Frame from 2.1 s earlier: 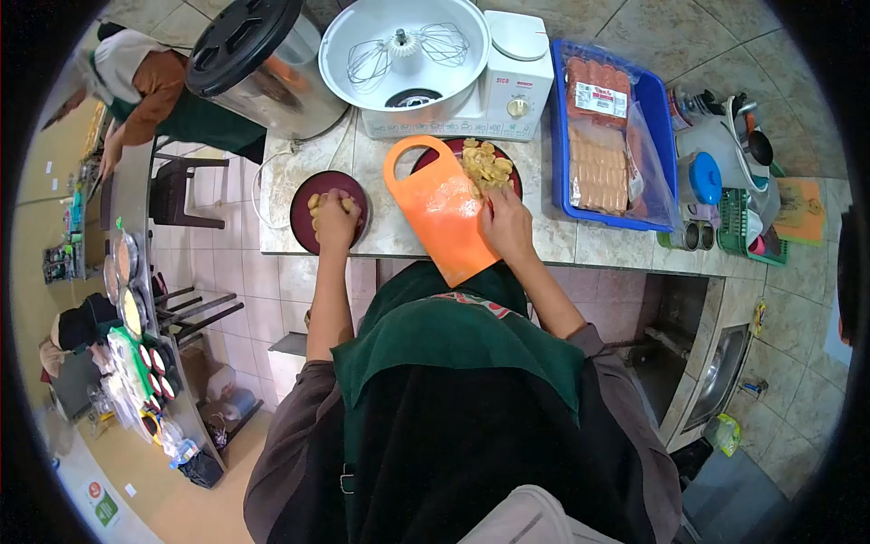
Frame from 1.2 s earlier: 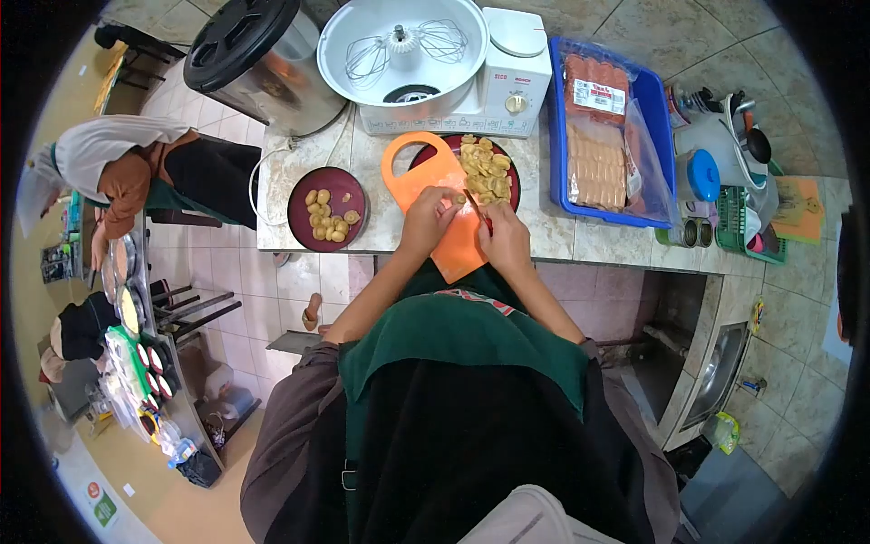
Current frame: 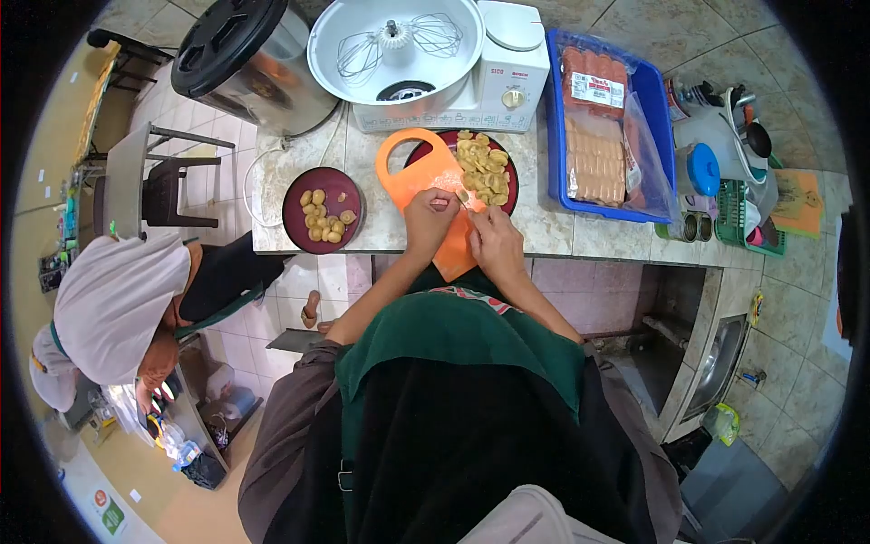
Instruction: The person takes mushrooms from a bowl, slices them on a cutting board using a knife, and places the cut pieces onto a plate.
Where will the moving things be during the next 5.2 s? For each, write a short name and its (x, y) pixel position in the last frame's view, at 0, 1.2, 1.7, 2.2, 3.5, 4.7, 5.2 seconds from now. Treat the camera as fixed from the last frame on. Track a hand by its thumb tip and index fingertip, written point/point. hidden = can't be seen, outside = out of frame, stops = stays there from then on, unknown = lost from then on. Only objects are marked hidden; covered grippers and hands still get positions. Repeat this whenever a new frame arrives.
small red-handled knife: (465, 208) (473, 225) (461, 209) (471, 230) (459, 199) (448, 198) (450, 203)
button mushroom: (347, 216) (347, 216) (347, 216) (347, 216) (442, 197) stops
right hand: (476, 231)/(472, 216) (484, 245)/(481, 233) (473, 230)/(469, 216) (482, 247)/(480, 234) (474, 223)/(470, 208) (464, 217)/(457, 205) (463, 220)/(458, 207)

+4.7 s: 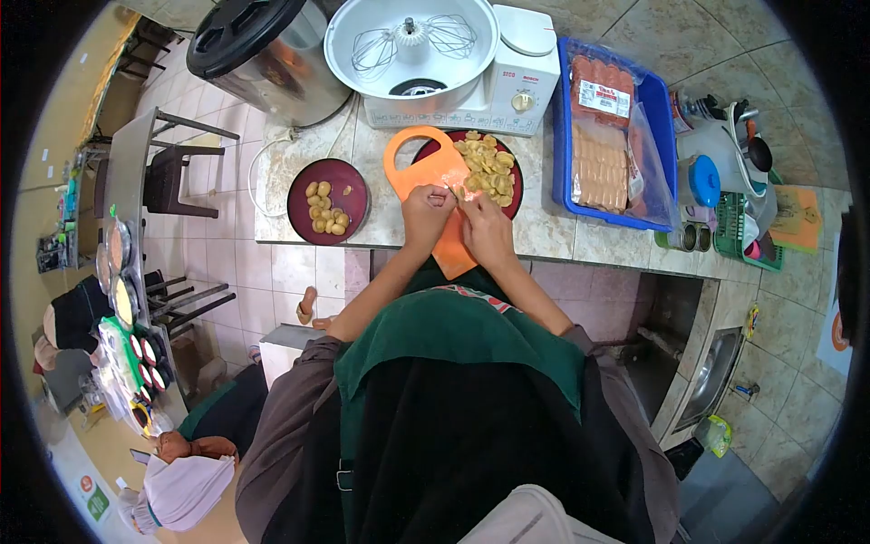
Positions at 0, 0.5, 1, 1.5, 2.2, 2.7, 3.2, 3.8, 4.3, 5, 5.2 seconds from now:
small red-handled knife: (454, 196) (456, 201) (461, 208) (475, 210) (466, 221) (469, 206) (462, 211) (465, 212) (462, 195) (448, 192) (457, 203)
button mushroom: hidden hidden hidden hidden hidden hidden hidden (355, 178) (443, 195) stops
left hand: (453, 196)/(448, 194) (451, 195)/(445, 194) (446, 198)/(443, 197) (442, 199)/(440, 196) (443, 199)/(440, 195) (336, 205)/(322, 186) (331, 199)/(326, 187) (365, 186)/(358, 169) (446, 199)/(439, 187) (447, 194)/(441, 193) (446, 196)/(441, 194)
right hand: (469, 215)/(463, 203) (468, 218)/(464, 205) (476, 231)/(473, 217) (481, 226)/(478, 212) (479, 242)/(476, 229) (478, 220)/(476, 206) (472, 225)/(470, 213) (471, 227)/(471, 212) (472, 212)/(472, 199) (463, 213)/(459, 200) (470, 225)/(465, 213)

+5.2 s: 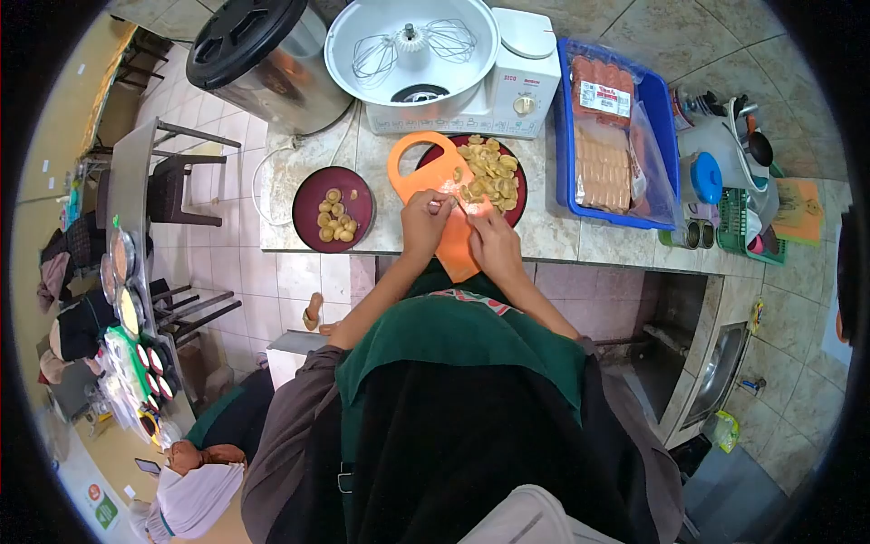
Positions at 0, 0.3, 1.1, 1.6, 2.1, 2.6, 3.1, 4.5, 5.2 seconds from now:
small red-handled knife: (462, 208) (462, 204) (457, 210) (470, 227) (452, 205) (453, 208) (470, 225) (471, 210) (463, 208)
left hand: (451, 201)/(446, 199) (450, 201)/(445, 201) (448, 202)/(444, 201) (445, 201)/(440, 199) (447, 203)/(443, 202) (443, 205)/(440, 203) (440, 207)/(439, 204) (440, 209)/(435, 202) (341, 196)/(331, 188)
right hand: (475, 230)/(470, 218) (477, 229)/(472, 216) (471, 230)/(466, 217) (482, 248)/(478, 237) (464, 222)/(458, 210) (469, 228)/(463, 216) (482, 244)/(478, 232) (482, 227)/(481, 214) (473, 221)/(471, 207)

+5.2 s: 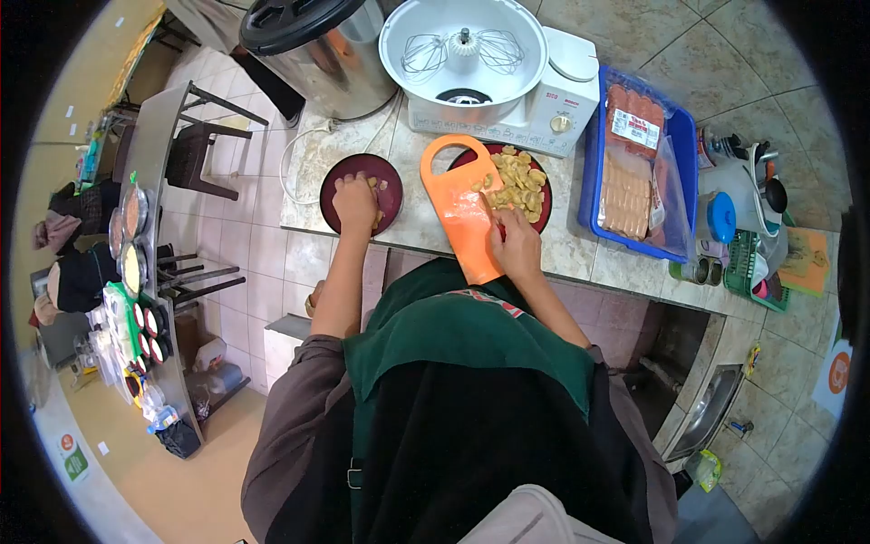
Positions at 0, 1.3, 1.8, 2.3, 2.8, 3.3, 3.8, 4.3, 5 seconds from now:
small red-handled knife: (491, 214) (480, 214) (488, 223) (486, 230) (475, 214) (478, 222) (488, 240) (470, 214) (472, 221)
left hand: (370, 185)/(361, 176) (475, 213)/(470, 211) (474, 212)/(469, 213) (472, 213)/(468, 212) (471, 213)/(467, 212) (468, 215)/(462, 213) stops
right hand: (498, 227)/(498, 213) (492, 235)/(487, 221) (499, 247)/(496, 232) (496, 252)/(492, 237) (483, 231)/(480, 219) (489, 244)/(486, 231) (499, 265)/(496, 250) (482, 236)/(479, 225) (485, 241)/(482, 229)

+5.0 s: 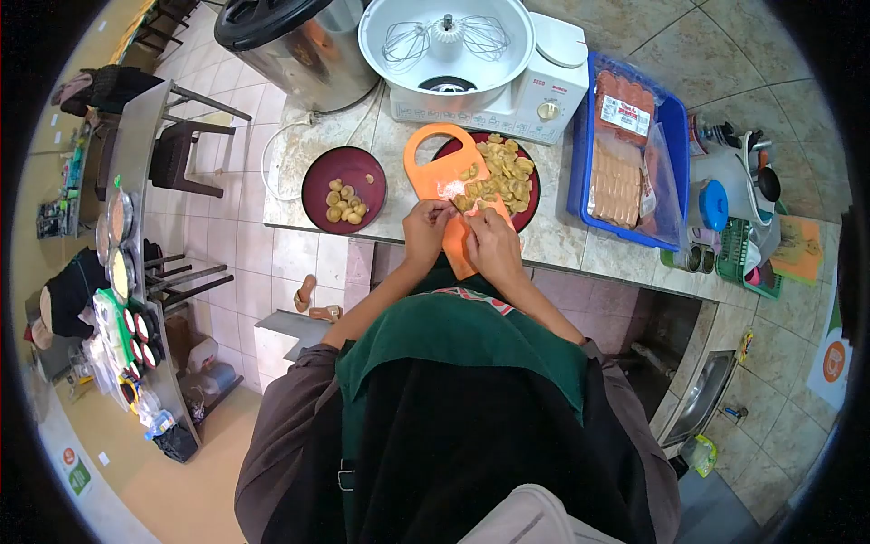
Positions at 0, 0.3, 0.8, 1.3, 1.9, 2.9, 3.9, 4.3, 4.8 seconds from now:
small red-handled knife: (458, 212) (457, 211) (458, 204) (481, 214) (475, 201) (471, 226) (470, 221) (455, 206) (462, 215)
button mushroom: hidden hidden hidden (355, 178) (457, 202) stops
left hand: (450, 209)/(447, 205) (450, 210)/(446, 206) (392, 168)/(387, 157) (361, 179)/(345, 174) (461, 213)/(457, 195) (454, 205)/(452, 203) stops
right hand: (472, 233)/(468, 220) (470, 230)/(467, 218) (474, 227)/(471, 215) (490, 231)/(488, 217) (483, 217)/(481, 202) (483, 251)/(479, 237) (481, 248)/(478, 232) (467, 230)/(464, 216) (475, 238)/(471, 222)

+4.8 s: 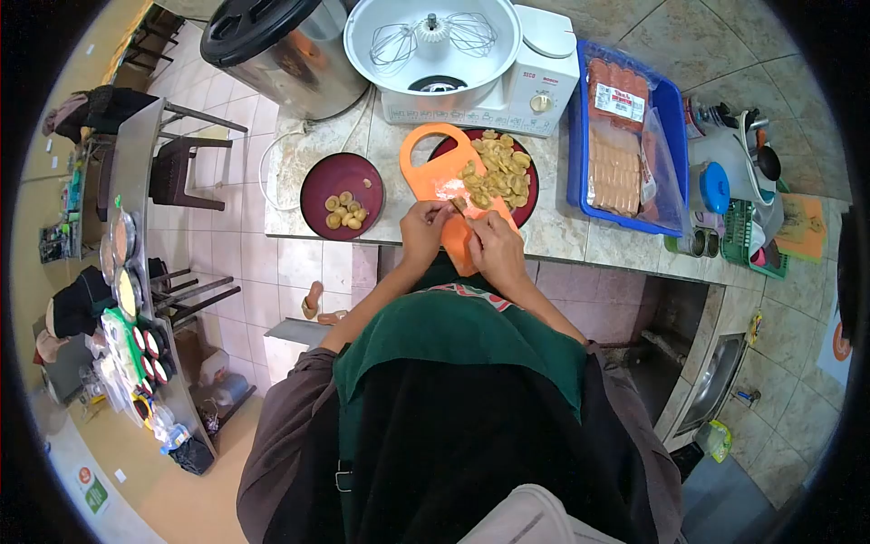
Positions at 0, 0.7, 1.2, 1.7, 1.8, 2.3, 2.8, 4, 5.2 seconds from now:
small red-handled knife: (461, 214) (481, 234) (476, 227) (470, 204) (475, 210) (475, 214) (469, 215) (491, 229) (668, 339)
button mushroom: hidden hidden hidden (366, 191) (395, 191) (448, 203) (448, 205) (434, 203) hidden
left hand: (448, 207)/(446, 206) (455, 198)/(451, 196) (348, 192)/(340, 190) (364, 183)/(361, 184) (400, 193)/(395, 186) (453, 214)/(448, 202) (457, 212)/(449, 201) (425, 192)/(424, 187) (718, 265)/(717, 257)
right hand: (475, 236)/(470, 220) (490, 254)/(488, 240) (485, 239)/(481, 226) (480, 221)/(479, 208) (481, 224)/(480, 210) (482, 231)/(481, 216) (478, 230)/(475, 218) (503, 251)/(499, 235) (664, 350)/(672, 341)

